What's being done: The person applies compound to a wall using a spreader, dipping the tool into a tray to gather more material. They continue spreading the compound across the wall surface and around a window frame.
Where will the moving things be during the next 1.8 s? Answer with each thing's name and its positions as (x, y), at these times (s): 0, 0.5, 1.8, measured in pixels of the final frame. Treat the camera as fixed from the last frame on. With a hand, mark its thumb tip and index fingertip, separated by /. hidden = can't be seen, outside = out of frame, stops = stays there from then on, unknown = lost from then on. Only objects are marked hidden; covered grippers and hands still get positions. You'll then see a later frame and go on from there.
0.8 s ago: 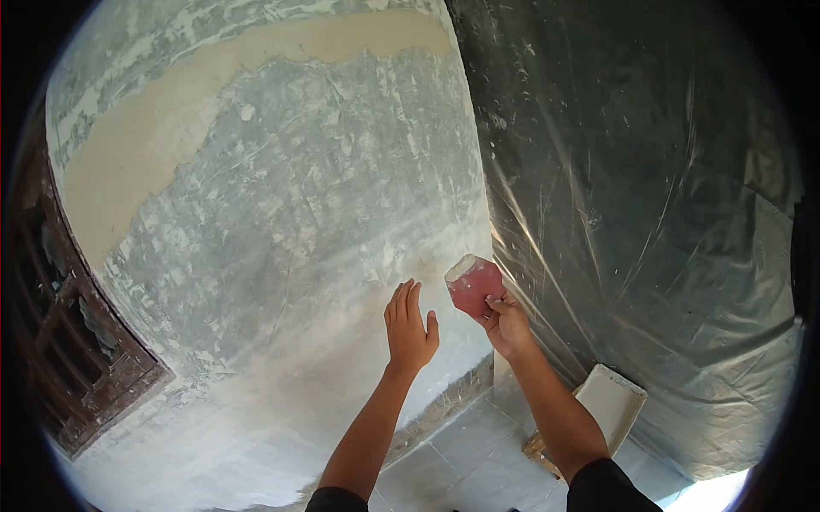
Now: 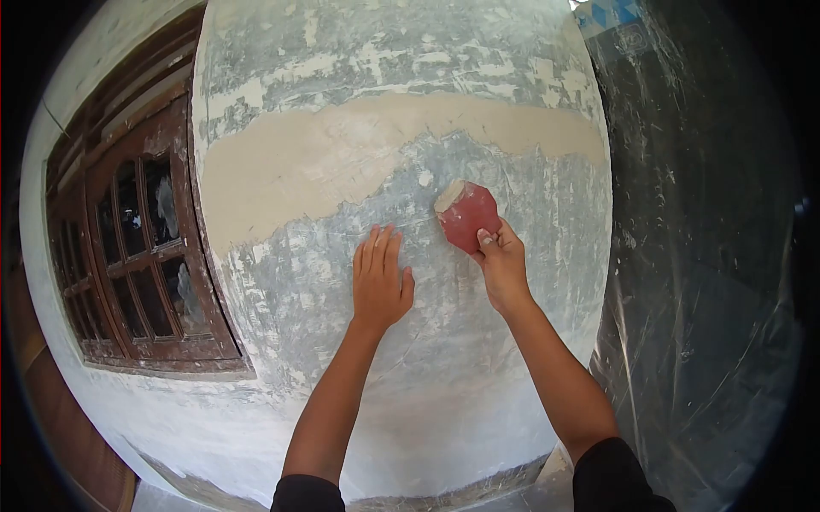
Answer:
red plastic spreader: (466, 215) (421, 165) (455, 107)
left hand: (404, 269)/(398, 235) (388, 225)/(382, 199) (393, 225)/(389, 201)
right hand: (479, 230)/(472, 213) (435, 196)/(428, 167) (455, 109)/(466, 75)

